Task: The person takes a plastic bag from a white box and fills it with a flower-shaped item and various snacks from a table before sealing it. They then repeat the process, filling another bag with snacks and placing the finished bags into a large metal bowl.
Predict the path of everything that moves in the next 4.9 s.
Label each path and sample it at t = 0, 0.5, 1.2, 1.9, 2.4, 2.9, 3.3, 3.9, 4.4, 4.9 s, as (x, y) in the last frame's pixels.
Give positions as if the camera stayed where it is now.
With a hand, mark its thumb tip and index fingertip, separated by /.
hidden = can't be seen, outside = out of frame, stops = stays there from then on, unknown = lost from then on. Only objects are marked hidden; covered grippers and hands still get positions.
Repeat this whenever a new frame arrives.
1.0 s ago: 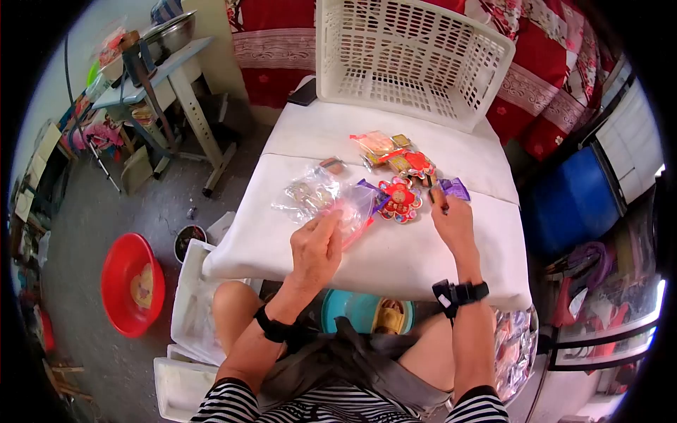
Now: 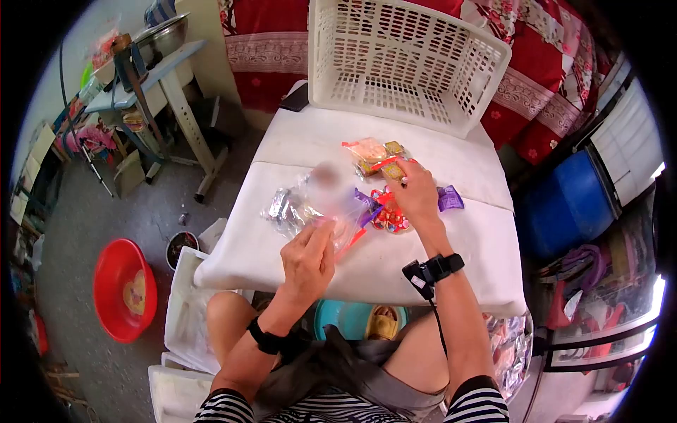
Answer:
clear plastic bag: (315, 208) (313, 209) (316, 205) (310, 207) (304, 206) (303, 203) (309, 208) (303, 207) (299, 206) (290, 206)
brown snack with black-striped wrapper: (406, 181) (391, 167) hidden hidden hidden hidden hidden hidden hidden hidden
small gold wrapped snack: hidden hidden (443, 191) (423, 183) (338, 222) hidden hidden hidden hidden hidden
brown snack with black-striped wrapper: (418, 187) (418, 187) (418, 187) (418, 187) (418, 187) (418, 187) (400, 181) (413, 184) (336, 219) (311, 235)
left hand: (326, 235)/(332, 221) (324, 229)/(329, 215) (320, 226)/(325, 213) (327, 233)/(332, 217) (323, 228)/(327, 211) (310, 219)/(314, 204) (323, 234)/(328, 218) (310, 222)/(312, 214) (316, 229)/(320, 214) (307, 229)/(309, 214)
right hand: (392, 177)/(398, 167) (384, 172)/(386, 171) (343, 209)/(333, 213) (424, 185)/(428, 182) (349, 210)/(344, 217) (321, 220)/(321, 226) (396, 178)/(414, 187) (412, 164)/(407, 169) (334, 219)/(333, 216) (323, 226)/(314, 224)

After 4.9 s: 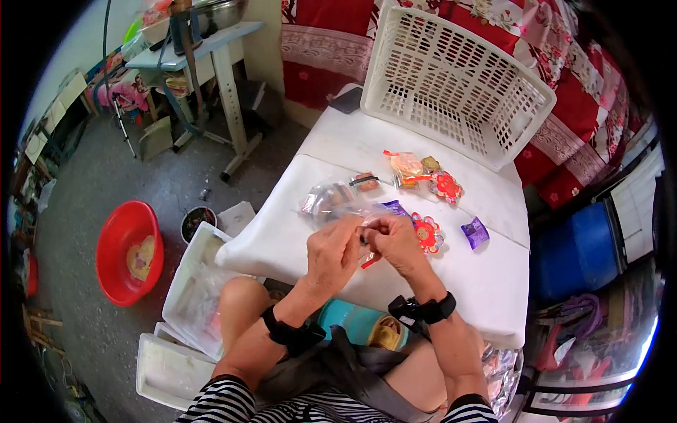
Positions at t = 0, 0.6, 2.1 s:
clear plastic bag: (338, 205) (333, 211) (546, 305)
left hand: (352, 230)/(359, 217) (365, 238)/(371, 227) (334, 218)/(338, 205)
right hand: (366, 230)/(357, 227) (360, 242)/(355, 242) (566, 307)/(563, 303)

